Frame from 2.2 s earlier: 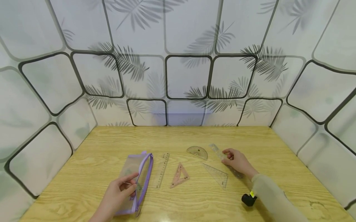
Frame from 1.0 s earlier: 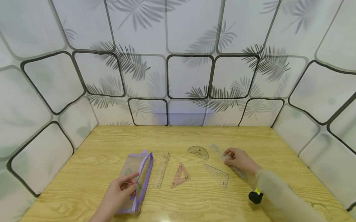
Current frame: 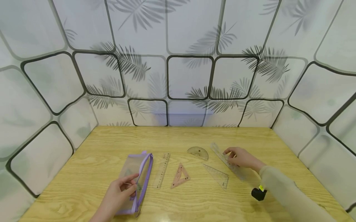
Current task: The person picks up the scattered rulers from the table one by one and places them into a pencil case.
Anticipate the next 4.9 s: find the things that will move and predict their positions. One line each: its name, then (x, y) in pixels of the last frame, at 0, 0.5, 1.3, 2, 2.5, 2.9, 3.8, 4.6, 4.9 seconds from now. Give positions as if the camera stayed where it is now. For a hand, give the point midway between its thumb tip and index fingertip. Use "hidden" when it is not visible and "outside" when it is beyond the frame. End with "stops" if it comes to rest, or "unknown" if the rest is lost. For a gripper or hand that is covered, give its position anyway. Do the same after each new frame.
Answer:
frosted clear straight ruler: (227, 161) (224, 160) (216, 158) (207, 158) (199, 157) (193, 158) (181, 164) (173, 171) (169, 172)
right hand: (225, 157) (221, 155) (215, 154) (206, 154) (198, 153) (193, 153) (181, 160) (172, 166) (170, 168)

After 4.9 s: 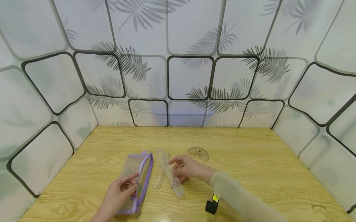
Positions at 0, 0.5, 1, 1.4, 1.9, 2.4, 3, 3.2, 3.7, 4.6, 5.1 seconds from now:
frosted clear straight ruler: (170, 173) (166, 176) (161, 179) (157, 182) (152, 183) (147, 182) (143, 182) (141, 182) (138, 182) hidden hidden
right hand: (170, 168) (165, 171) (160, 172) (156, 174) (151, 172) (147, 171) (143, 173) (142, 174) (140, 175) (140, 177) (143, 173)

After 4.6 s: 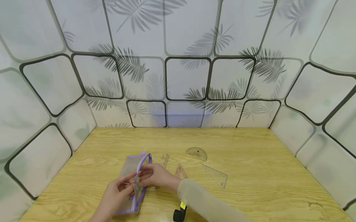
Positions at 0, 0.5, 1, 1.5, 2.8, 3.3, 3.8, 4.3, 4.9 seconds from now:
right hand: (139, 177) (142, 174) (144, 173) (145, 172) (155, 170) (159, 169) (163, 168) (168, 168) (173, 167)

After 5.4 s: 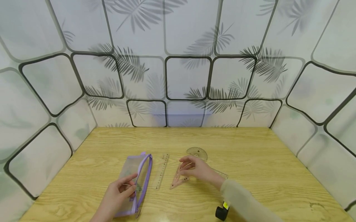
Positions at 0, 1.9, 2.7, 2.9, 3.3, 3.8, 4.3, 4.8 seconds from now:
right hand: (180, 166) (207, 164) (210, 167) (210, 168) (210, 169) stops

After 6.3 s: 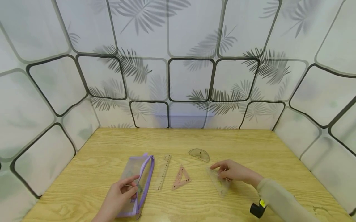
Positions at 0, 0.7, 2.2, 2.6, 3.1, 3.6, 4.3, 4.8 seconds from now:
clear triangular set square: (220, 181) (213, 178) (195, 173) (190, 173) (183, 173) (175, 173) (165, 174) (158, 176)
right hand: (214, 171) (210, 168) (194, 162) (190, 162) (182, 162) (174, 163) (165, 165) (158, 166)

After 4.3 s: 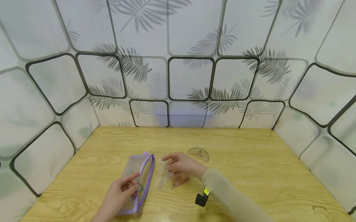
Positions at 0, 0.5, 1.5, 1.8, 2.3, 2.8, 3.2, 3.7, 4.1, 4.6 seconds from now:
clear triangular set square: (165, 173) (158, 174) (149, 178) (147, 179) (143, 180) (139, 182) hidden hidden hidden hidden
right hand: (164, 163) (158, 165) (149, 170) (148, 171) (144, 172) (140, 174) (140, 174) (142, 173) (143, 170) (145, 169)

